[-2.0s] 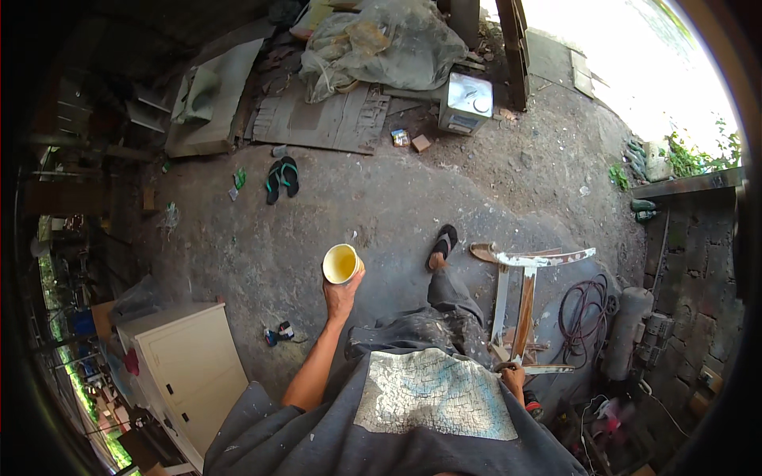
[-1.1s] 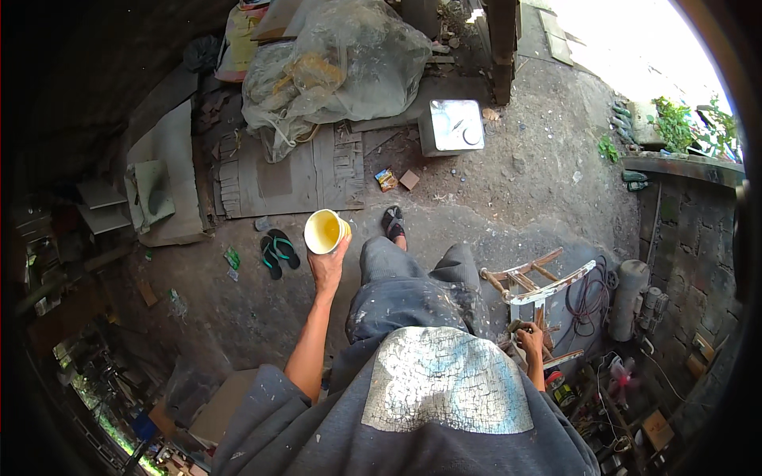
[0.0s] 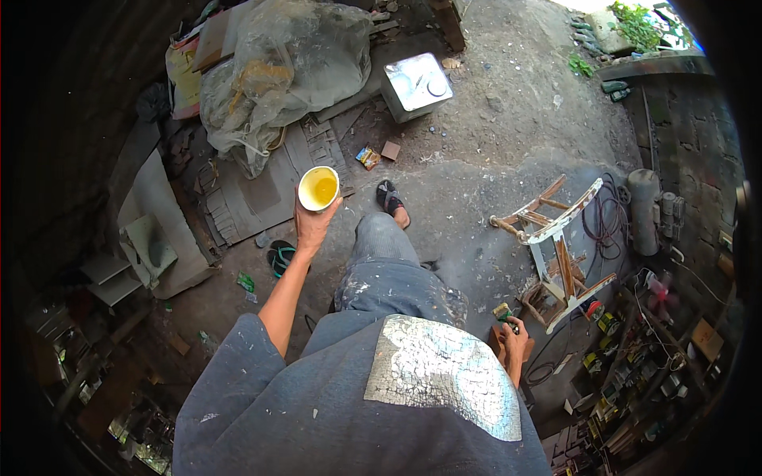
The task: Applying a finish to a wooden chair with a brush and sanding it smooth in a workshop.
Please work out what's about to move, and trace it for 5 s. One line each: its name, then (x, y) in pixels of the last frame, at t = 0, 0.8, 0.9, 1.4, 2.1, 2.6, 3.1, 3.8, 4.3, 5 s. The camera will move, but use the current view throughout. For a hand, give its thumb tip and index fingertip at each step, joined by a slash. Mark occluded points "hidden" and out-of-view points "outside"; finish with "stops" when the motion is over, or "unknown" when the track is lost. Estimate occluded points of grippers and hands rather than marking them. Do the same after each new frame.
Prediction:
yellow striped paper cup: (319, 189) (494, 301) (503, 304) (534, 311) (554, 339) (577, 346) (575, 365) (601, 386) (600, 400) (586, 430)
green-handled paintbrush: (507, 319) (468, 382) (464, 387) (445, 411) (471, 420) (451, 417) (447, 417) (488, 424) (516, 434) (517, 443)
left hand: (340, 201)/(321, 183) (490, 311)/(502, 286) (497, 315)/(511, 291) (526, 322)/(541, 306) (544, 349)/(550, 340) (567, 355)/(572, 348) (566, 372)/(572, 365) (592, 390)/(599, 386) (595, 402)/(597, 401) (581, 431)/(583, 429)
right hand: (505, 325)/(508, 319) (446, 393)/(451, 390) (448, 394)/(452, 391) (443, 414)/(445, 411) (469, 420)/(469, 419) (454, 416)/(453, 415) (449, 416)/(449, 415) (490, 423)/(487, 422) (518, 434)/(515, 433) (519, 443)/(516, 442)

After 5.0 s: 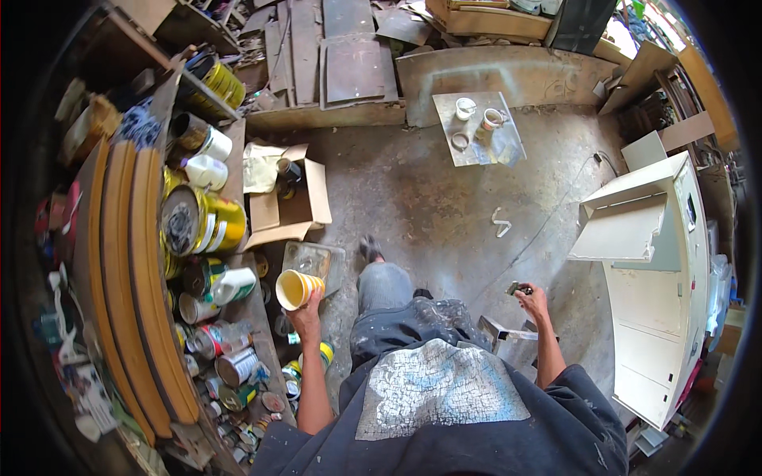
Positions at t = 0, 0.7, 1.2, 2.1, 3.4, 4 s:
yellow striped paper cup: (296, 289) (279, 126) (307, 108) (307, 89) (385, 296) (485, 343)
green-handled paintbrush: (519, 289) (475, 190) (482, 84) (478, 107) hidden (296, 262)
left hand: (319, 290)/(307, 285) (299, 114)/(292, 111) (330, 88)/(316, 89) (330, 74)/(319, 73) (384, 279)/(382, 307) (463, 345)/(476, 354)
right hand: (516, 293)/(519, 288) (479, 208)/(482, 207) (488, 106)/(490, 108) (480, 126)/(484, 130) (365, 82)/(370, 81) (296, 254)/(298, 252)

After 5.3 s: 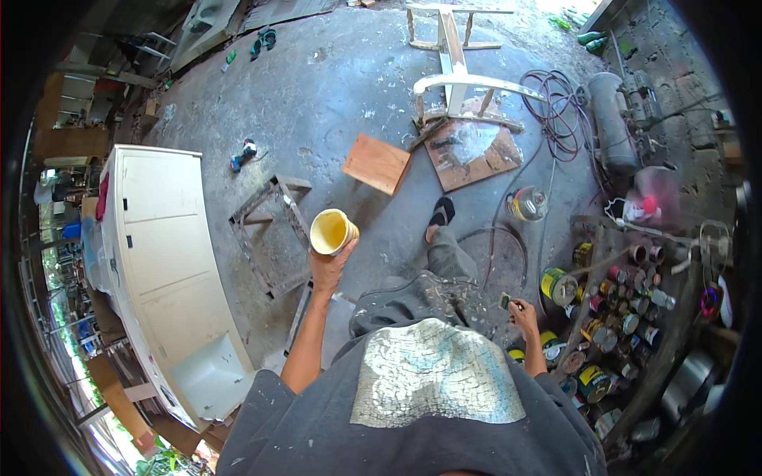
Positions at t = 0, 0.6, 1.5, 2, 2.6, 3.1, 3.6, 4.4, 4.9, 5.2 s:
yellow striped paper cup: (332, 232) (383, 80) (458, 143) (478, 147) stops
green-handled paintbrush: (511, 303) (524, 191) (486, 171) (474, 173) (472, 173) (472, 173) (472, 173) (498, 168) (481, 139) (482, 142)
left hand: (356, 242)/(345, 229) (392, 110)/(382, 93) (451, 153)/(460, 143) (473, 153)/(481, 141) (425, 149)/(432, 145) (413, 149)/(414, 148) (412, 147)/(412, 147) (427, 139)/(434, 142) (434, 49)/(441, 47) (431, 45)/(436, 43)
right hand: (511, 301)/(510, 302) (525, 195)/(522, 195) (475, 180)/(479, 181) (451, 174)/(462, 175) (434, 149)/(441, 157) (434, 149)/(443, 154) (446, 155)/(452, 164) (501, 185)/(503, 189) (483, 145)/(488, 146) (486, 148)/(489, 151)

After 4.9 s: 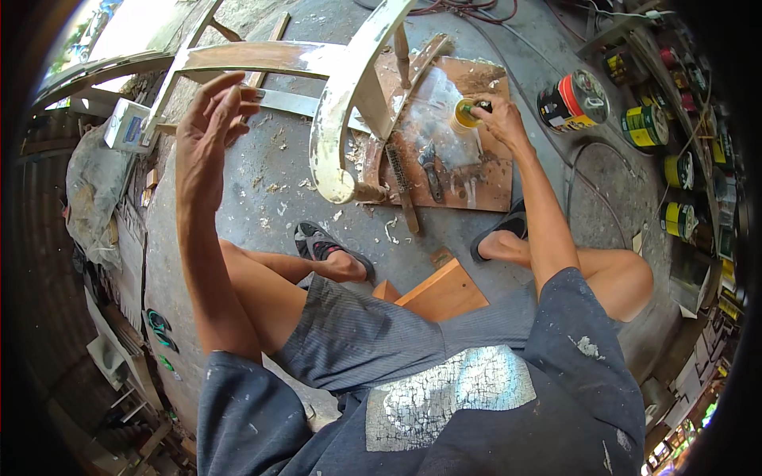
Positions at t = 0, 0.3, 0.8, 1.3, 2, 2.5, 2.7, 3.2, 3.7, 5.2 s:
green-handled paintbrush: (479, 107) (477, 108) (504, 136) (421, 132) (420, 128) (409, 134) (407, 115) (409, 120) (415, 81) (480, 110)
left hand: (242, 91)/(247, 75) (226, 95)/(230, 85) (232, 65)/(233, 56) (199, 88)/(199, 81) (210, 78)/(209, 72) (212, 81)/(210, 73) (214, 78)/(213, 71) (216, 75)/(215, 67) (214, 79)/(212, 71) (209, 80)/(208, 69)
right hand: (475, 109)/(477, 103) (478, 108)/(479, 105) (532, 146)/(518, 150) (437, 134)/(433, 137) (431, 130)/(425, 133) (421, 130)/(416, 133) (426, 115)/(415, 119) (433, 129)/(425, 128) (449, 93)/(434, 91) (485, 99)/(489, 100)

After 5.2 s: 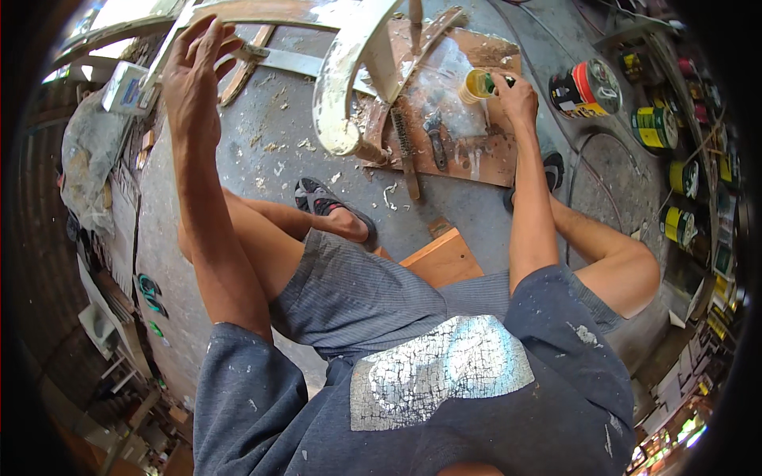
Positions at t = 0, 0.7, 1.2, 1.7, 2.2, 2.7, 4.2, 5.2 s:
green-handled paintbrush: (494, 82) (515, 91) (546, 106) (550, 98) (531, 106) (403, 121) (425, 128) (415, 115)
left hand: (218, 25)/(218, 17) (219, 14)/(221, 9) (191, 23)/(196, 16) (171, 42)/(184, 33) (178, 34)/(186, 22) (191, 50)/(195, 41) (198, 35)/(204, 24) (137, 82)/(158, 59)
right hand: (499, 73)/(503, 75) (551, 100)/(537, 106) (575, 118)/(554, 120) (585, 115)/(560, 115) (552, 114)/(545, 119) (424, 122)/(423, 121) (429, 127)/(427, 123) (437, 120)/(438, 112)

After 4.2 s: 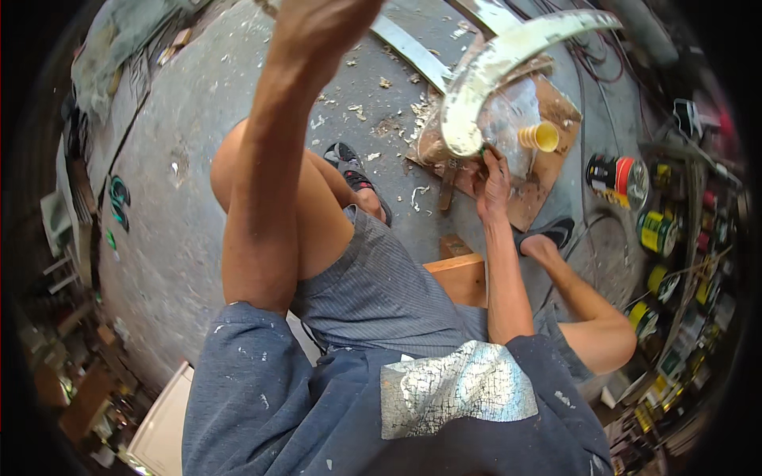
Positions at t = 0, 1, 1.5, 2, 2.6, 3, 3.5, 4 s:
green-handled paintbrush: (486, 151) (480, 135) (475, 130) (460, 124) (455, 119) (462, 122) (553, 138) (572, 49)
right hand: (491, 152)/(488, 147) (501, 150)/(502, 142) (499, 148)/(496, 149) (474, 135)/(471, 132) (476, 124)/(463, 128) (484, 131)/(476, 135) (570, 154)/(565, 150) (609, 46)/(598, 51)

